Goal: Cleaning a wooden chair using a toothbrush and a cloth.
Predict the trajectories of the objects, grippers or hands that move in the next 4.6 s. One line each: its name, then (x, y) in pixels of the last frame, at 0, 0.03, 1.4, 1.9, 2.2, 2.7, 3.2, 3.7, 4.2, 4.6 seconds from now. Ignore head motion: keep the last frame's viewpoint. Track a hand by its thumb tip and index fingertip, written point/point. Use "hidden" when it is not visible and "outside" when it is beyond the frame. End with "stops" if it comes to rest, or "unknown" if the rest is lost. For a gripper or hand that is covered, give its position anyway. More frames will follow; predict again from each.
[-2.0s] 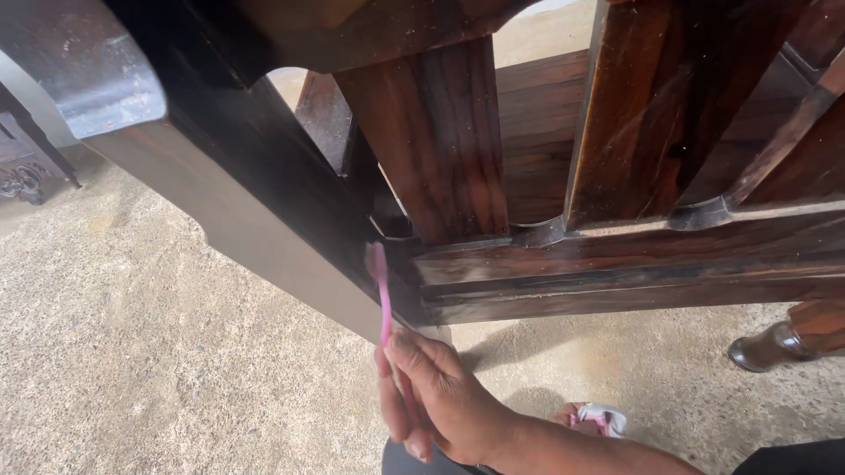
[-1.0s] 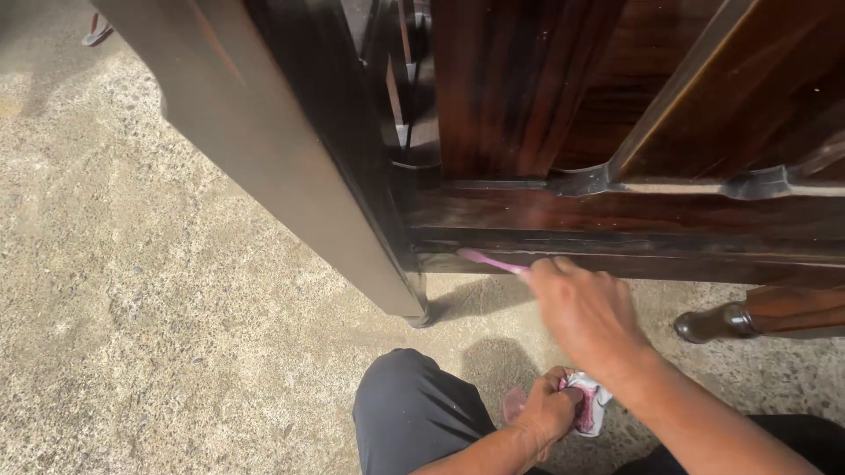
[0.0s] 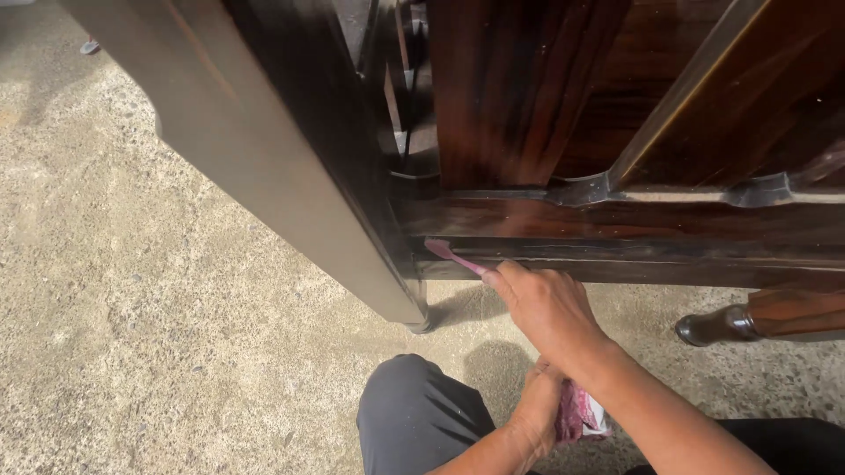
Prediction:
pink toothbrush: (478, 270) (482, 272) (331, 415) (344, 403) (344, 408) (437, 398) (431, 371) (439, 294) (440, 300) (427, 292)
pink and white cloth: (581, 413) (581, 408) (686, 273) (429, 336) (464, 301) (485, 374) (453, 338) (383, 371) (389, 352) (396, 352)
left hand: (570, 358)/(579, 353) (566, 355)/(576, 351) (308, 393)/(334, 366) (325, 375)/(350, 352) (320, 386)/(345, 361) (443, 364)/(468, 351) (445, 351)/(455, 330) (305, 365)/(317, 353) (320, 332)/(326, 324) (333, 324)/(338, 319)
right hand: (497, 277)/(518, 289) (500, 280)/(522, 293) (552, 253)/(563, 232) (459, 335)/(450, 330) (438, 302)/(439, 275) (483, 354)/(468, 342) (466, 389)/(461, 373) (449, 298)/(445, 319) (443, 299)/(441, 308) (434, 286)/(429, 301)

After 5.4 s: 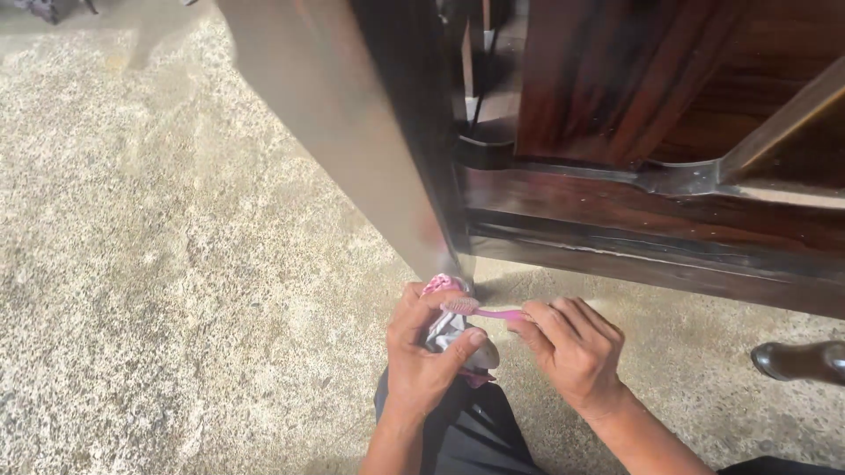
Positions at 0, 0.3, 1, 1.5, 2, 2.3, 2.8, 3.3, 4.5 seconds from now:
pink toothbrush: (515, 315) (520, 330) (494, 288) (485, 281) (518, 273) (516, 276) (519, 312) (514, 278) (491, 304)
pink and white cloth: (453, 330) (460, 340) (417, 319) (431, 319) (432, 322) (433, 320) (435, 320) (454, 337) (509, 394)
left hand: (482, 333)/(462, 301) (476, 328)/(471, 314) (368, 287)/(382, 272) (386, 283)/(398, 269) (391, 288)/(401, 274) (393, 288)/(400, 273) (392, 290)/(401, 278) (448, 309)/(462, 324) outside/(550, 474)
right hand: (510, 318)/(529, 307) (514, 340)/(534, 324) (496, 299)/(484, 328) (502, 290)/(495, 321) (555, 288)/(544, 268) (532, 286)/(536, 290) (535, 293)/(533, 306) (526, 292)/(526, 296) (496, 310)/(485, 327)

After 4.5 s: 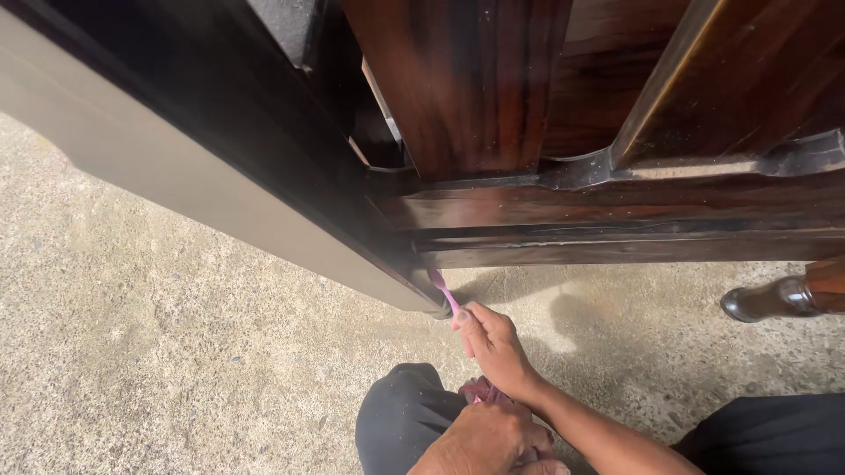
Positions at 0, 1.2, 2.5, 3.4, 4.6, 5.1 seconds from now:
pink toothbrush: (454, 306) (462, 233) (436, 252) (662, 265) (810, 272) (625, 285)
pink and white cloth: (486, 393) (482, 387) (486, 391) (496, 374) (501, 374) (523, 367)
left hand: outside/(540, 465) (523, 435)/(530, 430) (529, 441)/(539, 438) (567, 445)/(544, 424) (560, 437)/(540, 418) (572, 427)/(554, 411)
right hand: (459, 311)/(453, 330) (474, 259)/(473, 253) (497, 286)/(463, 250) (667, 273)/(666, 267) (812, 284)/(823, 273) (649, 293)/(645, 286)

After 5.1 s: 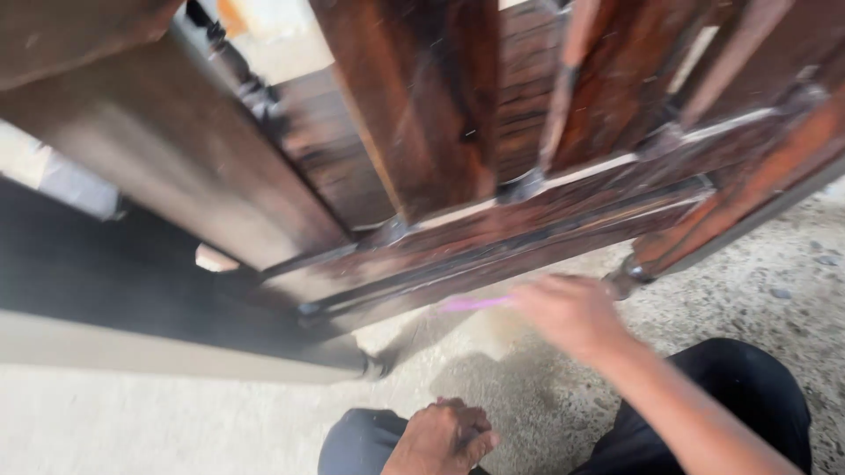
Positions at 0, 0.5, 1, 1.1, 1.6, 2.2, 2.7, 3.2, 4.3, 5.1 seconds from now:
pink toothbrush: (502, 302) (436, 300) (490, 291) (454, 299) (439, 308) (383, 336) (418, 323) (441, 299) (392, 337) (409, 317)
pink and white cloth: (446, 402) (427, 415) (420, 421) (414, 425) (414, 422) (424, 428) stops
left hand: (498, 444)/(484, 435) (500, 453)/(487, 447) (496, 463)/(485, 452) (493, 466)/(482, 454) (492, 463)/(481, 453) (500, 468)/(485, 459) (501, 468)/(487, 456) (499, 467)/(485, 458) (498, 465)/(484, 452) (501, 469)/(485, 459)
right hand: (521, 303)/(517, 298) (444, 306)/(464, 310) (495, 299)/(503, 296) (459, 306)/(476, 308) (437, 323)/(432, 330) (395, 346)/(407, 349) (430, 332)/(450, 331) (450, 307)/(472, 307) (403, 337)/(417, 339) (416, 326)/(443, 332)

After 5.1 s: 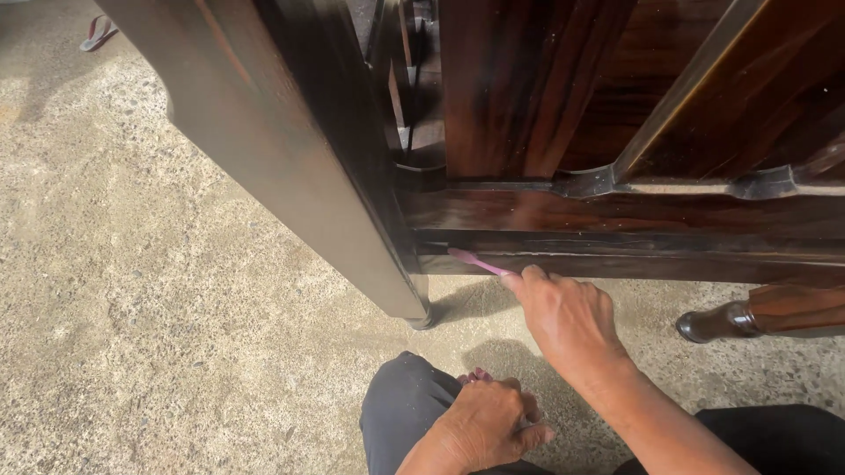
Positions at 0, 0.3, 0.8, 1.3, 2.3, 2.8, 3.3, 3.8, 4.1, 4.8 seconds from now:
pink toothbrush: (502, 273) (470, 301) (469, 291) (451, 300) (694, 288) (642, 331) (744, 387) (781, 401) (794, 421) (768, 300)
pink and white cloth: (475, 377) (481, 379) (477, 379) (483, 376) (477, 376) (494, 328) (477, 264) (558, 263) (766, 279) (536, 324)
left hand: (551, 446)/(529, 431) (546, 448)/(525, 435) (542, 444)/(522, 430) (547, 439)/(528, 421) (515, 437)/(508, 432) (457, 301)/(441, 243) (471, 260)/(460, 217) (660, 272)/(639, 247) (785, 290)/outside (526, 277)/(543, 286)
right hand: (507, 284)/(530, 299) (470, 297)/(465, 336) (472, 302)/(477, 330) (461, 306)/(461, 319) (685, 302)/(659, 325) (645, 346)/(627, 357) (745, 400)/(719, 410) (785, 407)/(754, 391) (799, 425)/(770, 405) (769, 306)/(730, 302)

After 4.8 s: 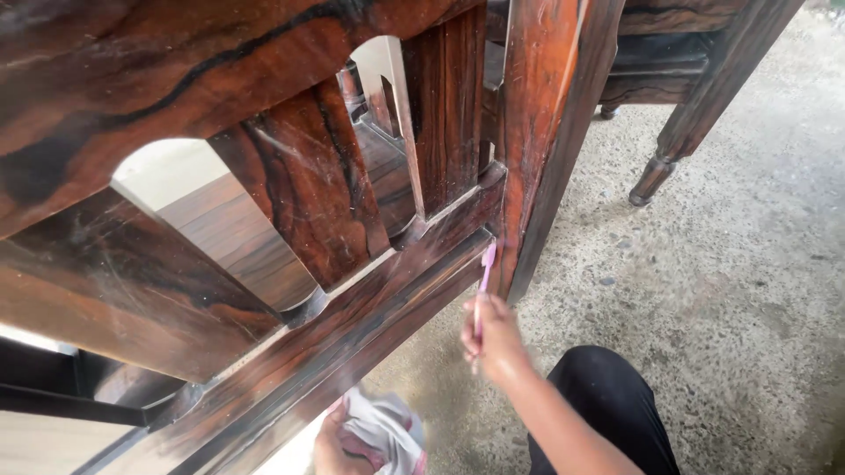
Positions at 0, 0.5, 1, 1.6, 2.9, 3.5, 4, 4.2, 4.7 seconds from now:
pink toothbrush: (481, 296) (488, 314) (481, 304) (466, 298) (498, 274) (500, 287) (503, 277) (494, 263) (507, 307)
pink and white cloth: (383, 433) (354, 422) (356, 419) (365, 415) (378, 417) (387, 420) (388, 420) (388, 416) (417, 399)
left hand: (344, 403)/(367, 393) (282, 417)/(302, 382) (283, 417)/(304, 379) (308, 400)/(329, 378) (336, 396)/(352, 383) (342, 396)/(365, 382) (341, 397)/(363, 382) (343, 396)/(366, 382) (391, 374)/(401, 362)
right hand: (483, 300)/(465, 313) (488, 322)/(480, 333) (487, 300)/(471, 322) (469, 292)/(453, 315) (496, 289)/(488, 305) (496, 286)/(486, 302) (501, 282)/(491, 293) (499, 273)/(488, 287) (503, 329)/(496, 344)

